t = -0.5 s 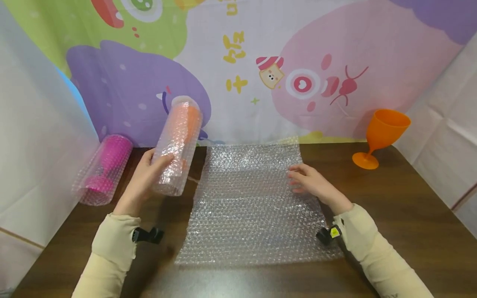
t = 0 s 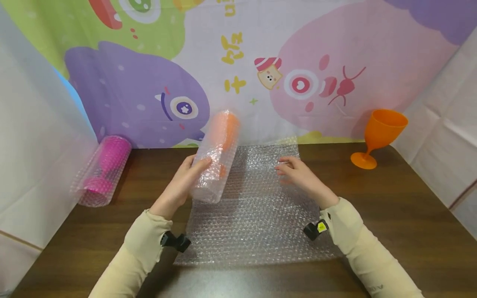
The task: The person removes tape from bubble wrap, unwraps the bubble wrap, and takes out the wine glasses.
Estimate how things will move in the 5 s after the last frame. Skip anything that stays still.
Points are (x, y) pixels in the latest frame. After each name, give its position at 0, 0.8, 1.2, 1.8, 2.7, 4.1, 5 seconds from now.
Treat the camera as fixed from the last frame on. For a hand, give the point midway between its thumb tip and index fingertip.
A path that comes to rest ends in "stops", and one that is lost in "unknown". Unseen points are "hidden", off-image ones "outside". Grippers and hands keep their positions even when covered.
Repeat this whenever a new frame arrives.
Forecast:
orange plastic wine glass: (220, 149) (259, 166) (263, 176) (261, 185) (260, 187) stops
clear bubble wrap sheet: (216, 157) (258, 176) (263, 188) (262, 198) (259, 204) stops
left hand: (205, 157) (247, 178) (253, 191) (254, 202) (247, 162) stops
right hand: (274, 161) (267, 157) (270, 165) (268, 178) (265, 182) (258, 164) (256, 165)

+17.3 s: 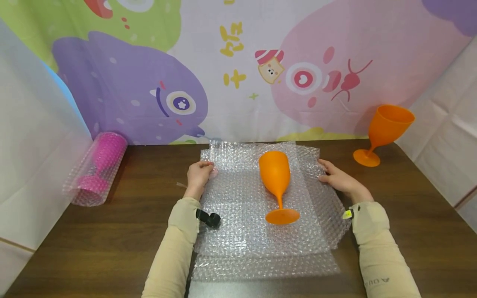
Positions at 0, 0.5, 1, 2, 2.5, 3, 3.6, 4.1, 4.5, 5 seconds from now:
orange plastic wine glass: (276, 180) (276, 180) (276, 180) (275, 181) (277, 180) (298, 160) (339, 140) (376, 139) (398, 151) (406, 156)
right hand: (313, 167) (331, 150) (314, 140) (267, 157) (271, 158) (294, 140) (342, 119) (375, 125) (393, 140) (399, 147)

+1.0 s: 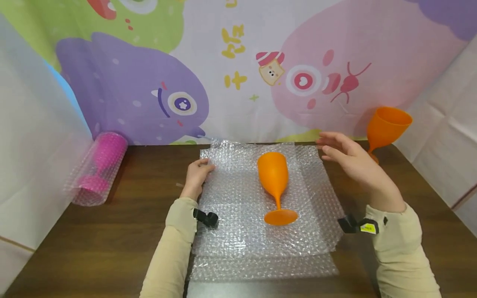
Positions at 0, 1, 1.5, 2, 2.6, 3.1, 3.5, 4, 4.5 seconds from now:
orange plastic wine glass: (274, 181) (274, 181) (276, 181) (297, 161) (337, 142) (373, 141) (395, 153) (403, 158) (406, 160)
right hand: (313, 141) (267, 158) (271, 159) (294, 141) (341, 121) (373, 127) (390, 142) (396, 149) (403, 152)

